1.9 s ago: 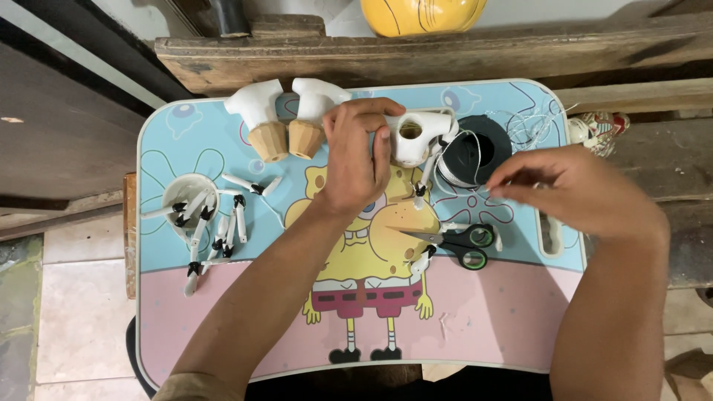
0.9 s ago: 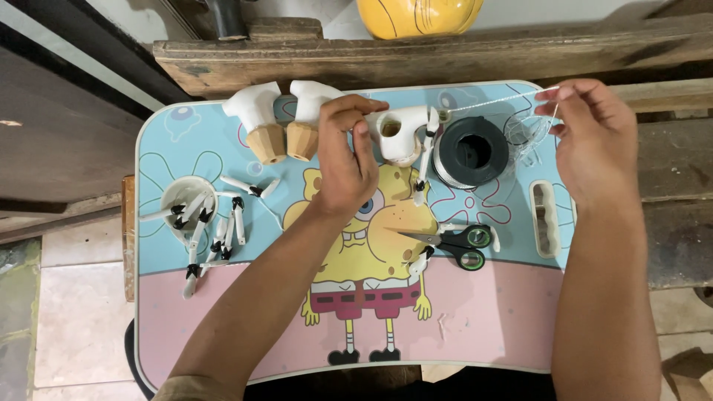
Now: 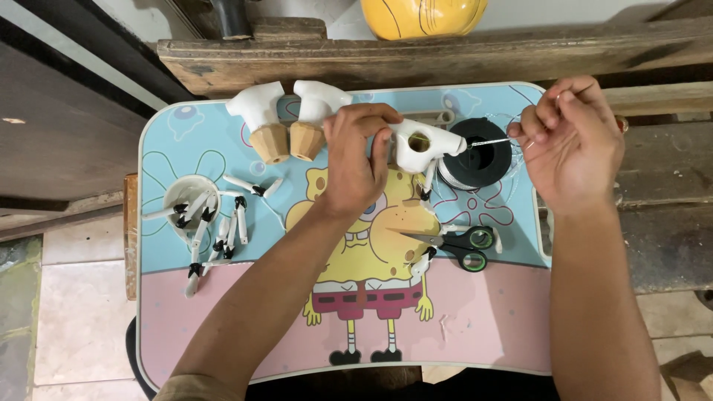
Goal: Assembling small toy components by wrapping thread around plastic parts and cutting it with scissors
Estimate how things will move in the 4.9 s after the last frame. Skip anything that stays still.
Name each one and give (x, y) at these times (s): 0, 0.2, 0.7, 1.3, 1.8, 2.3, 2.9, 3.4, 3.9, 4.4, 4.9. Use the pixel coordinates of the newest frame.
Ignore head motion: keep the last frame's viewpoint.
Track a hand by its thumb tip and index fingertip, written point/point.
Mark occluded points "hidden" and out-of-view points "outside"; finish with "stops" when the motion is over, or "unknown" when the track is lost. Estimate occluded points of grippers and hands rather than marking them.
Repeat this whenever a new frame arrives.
white and black jointed toy arm: (429, 180) (429, 182) (431, 194) (432, 196) (432, 194) (430, 195) stops
length of white thread: (494, 141) (488, 148) (480, 154) (479, 160) (477, 154) (475, 160) (472, 156) (481, 159) (477, 165) stops
left hand: (381, 130)/(390, 130) (375, 130)/(382, 131) (368, 131)/(375, 127) (365, 131)/(372, 132) (348, 127)/(354, 129) (332, 117)/(343, 121) (321, 116)/(332, 117) (384, 145)/(405, 112) (385, 138)/(373, 91) (394, 160)/(431, 131) (385, 135)/(394, 126)
right hand: (559, 100)/(556, 101) (556, 111)/(531, 109) (437, 177)/(462, 114) (436, 164)/(447, 131) (440, 164)/(448, 131) (437, 167)/(449, 131) (440, 159)/(452, 127) (440, 163)/(451, 133) (439, 164)/(448, 136) (438, 166)/(446, 139) (442, 161)/(447, 137)

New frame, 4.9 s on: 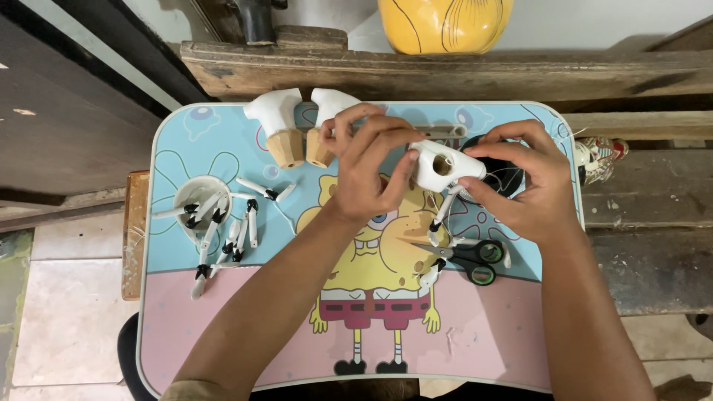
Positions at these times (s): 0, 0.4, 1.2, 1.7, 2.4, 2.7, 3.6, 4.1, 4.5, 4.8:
white toy torso with tan hips: (443, 166) (443, 164) (444, 161) (442, 161) (445, 162) (444, 163) (444, 160) (450, 156) (443, 146) (451, 153)
length of white thread: (498, 180) (431, 133) (413, 140) (448, 140) (459, 151) (456, 156) (452, 160) (465, 154) (457, 164) (471, 167)
left hand: (409, 147)/(418, 138) (403, 136)/(411, 138) (361, 129)/(374, 128) (413, 145)/(415, 140) (426, 155)/(432, 150) (429, 157)/(434, 153) (442, 164)/(443, 156) (445, 158)/(446, 139) (451, 163)/(449, 153) (448, 158)/(441, 160)
right hand: (462, 175)/(468, 151) (462, 173)/(470, 149) (464, 167)/(472, 147) (468, 174)/(472, 150) (471, 160)/(476, 145) (463, 164)/(470, 155) (454, 169)/(462, 166) (473, 164)/(476, 159) (464, 172)/(469, 166) (484, 167)/(484, 160)

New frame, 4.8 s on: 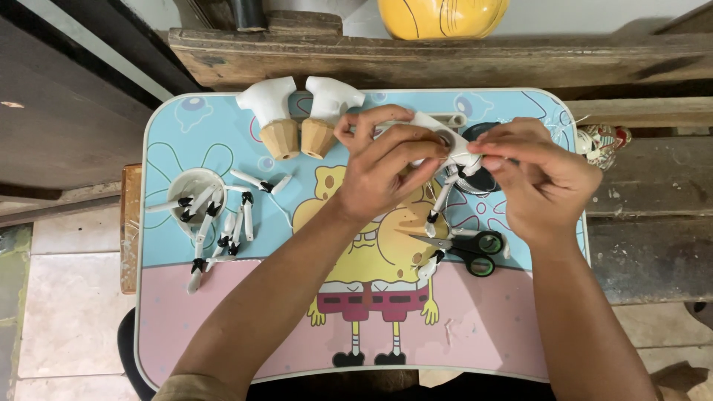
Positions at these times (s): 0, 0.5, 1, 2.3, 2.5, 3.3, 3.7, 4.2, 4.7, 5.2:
white toy torso with tan hips: (448, 143) (450, 145) (447, 145) (449, 142) (451, 142) (452, 147) (449, 159) (442, 163) (438, 157) (434, 161)
length of white thread: (469, 157) (510, 143) (519, 160) (452, 161) (458, 161) (431, 164) (444, 154) (445, 153) (453, 155) (457, 156)
left hand: (445, 148)/(438, 150) (439, 146)/(437, 149) (436, 151)/(432, 151) (445, 152)/(452, 143) (447, 147)/(453, 148) (439, 155)/(440, 151) (440, 157)/(436, 152) (436, 153)/(429, 151) (448, 165)/(429, 155) (451, 175)/(440, 165)
right hand: (482, 158)/(482, 150) (589, 109)/(597, 104) (628, 135)/(633, 123) (474, 156)/(471, 155) (474, 157)/(472, 152) (445, 161)/(462, 140) (448, 163)/(465, 143) (442, 170)/(460, 152) (449, 179)/(466, 143) (464, 157)/(471, 150)

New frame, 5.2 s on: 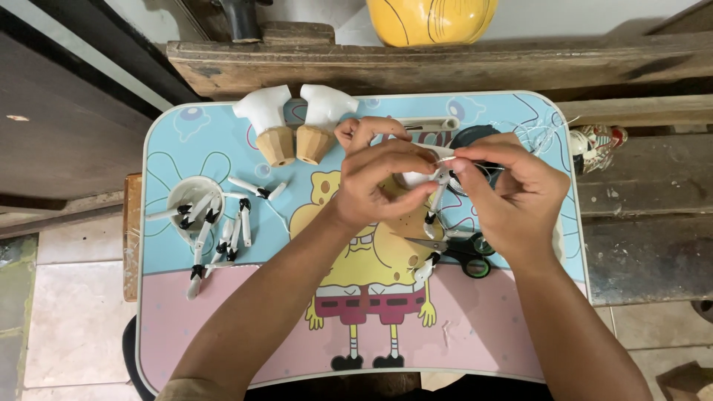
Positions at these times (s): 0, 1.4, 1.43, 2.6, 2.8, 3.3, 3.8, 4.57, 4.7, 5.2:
length of white thread: (446, 159) (429, 153) (429, 153) (432, 154) stops
left hand: (440, 178)/(429, 169) (427, 151)/(428, 152) (427, 152)/(428, 152) (426, 152)/(427, 151) (428, 153)/(429, 150) (433, 155)/(432, 154) (437, 159)/(436, 157) (433, 156)/(432, 157) (433, 156)/(432, 157) (431, 150)/(431, 153)
right hand: (453, 160)/(460, 153) (439, 157)/(438, 160) (439, 158)/(437, 161) (436, 154)/(440, 155) (440, 153)/(446, 152) (440, 151)/(453, 153) (443, 153)/(443, 156) (445, 156)/(441, 156) (446, 158)/(443, 158) (445, 154)/(443, 150)

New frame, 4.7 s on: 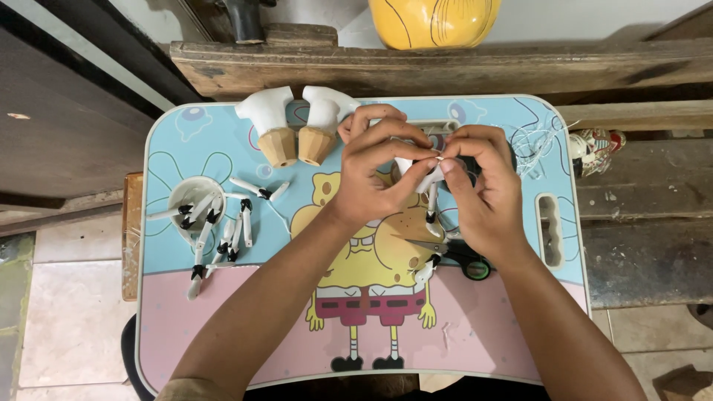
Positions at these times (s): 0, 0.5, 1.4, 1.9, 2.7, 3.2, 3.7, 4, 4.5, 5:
white toy torso with tan hips: (417, 169) (420, 168) (418, 168) (420, 168) (426, 166) (429, 160) (415, 148) (414, 152) (408, 158) (408, 159)
white and black jointed toy arm: (431, 202) (432, 202) (432, 202) (432, 203) (434, 202) (434, 200) (444, 185) (454, 187) (445, 190) (445, 189)
length of white thread: (439, 157) (439, 154) (437, 154) (449, 155) (456, 161) (496, 173) (465, 149) (473, 148) (440, 159) (434, 155)
left hand: (436, 158)/(435, 159) (434, 152)/(434, 155) (432, 150)/(433, 157) (446, 167)/(445, 152) (445, 164)/(445, 165) (434, 155)/(432, 153) (415, 148)/(414, 114) (441, 170)/(423, 115) (435, 170)/(447, 144) (429, 158)/(434, 131)
right hand: (449, 161)/(445, 160) (448, 156)/(445, 153) (438, 155)/(443, 155) (462, 152)/(458, 152) (477, 154)/(473, 158) (479, 165)/(476, 146) (467, 149)/(468, 147) (479, 148)/(480, 147) (461, 152)/(462, 156) (461, 153)/(460, 157)

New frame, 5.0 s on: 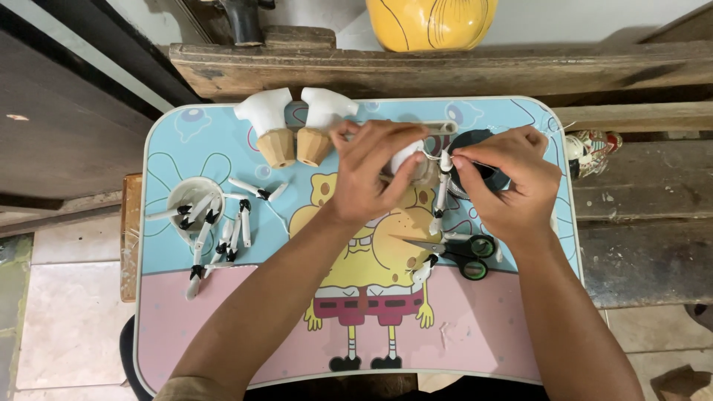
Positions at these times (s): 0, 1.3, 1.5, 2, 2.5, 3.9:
white toy torso with tan hips: (405, 159) (424, 177) stops
white and black jointed toy arm: (442, 189) (462, 188) stops
length of white thread: (431, 156) (441, 152) (449, 149) (477, 146) stops
black and green scissors: (456, 252) (456, 252) (456, 252) (456, 252) (456, 251) (487, 235)
left hand: (426, 159)/(430, 132) (431, 159)/(430, 152) stops
right hand: (457, 154)/(457, 158) (461, 148)/(462, 150) (467, 146)/(467, 149) (507, 168)/(513, 158) (479, 261)/(480, 258) (495, 243)/(463, 242)

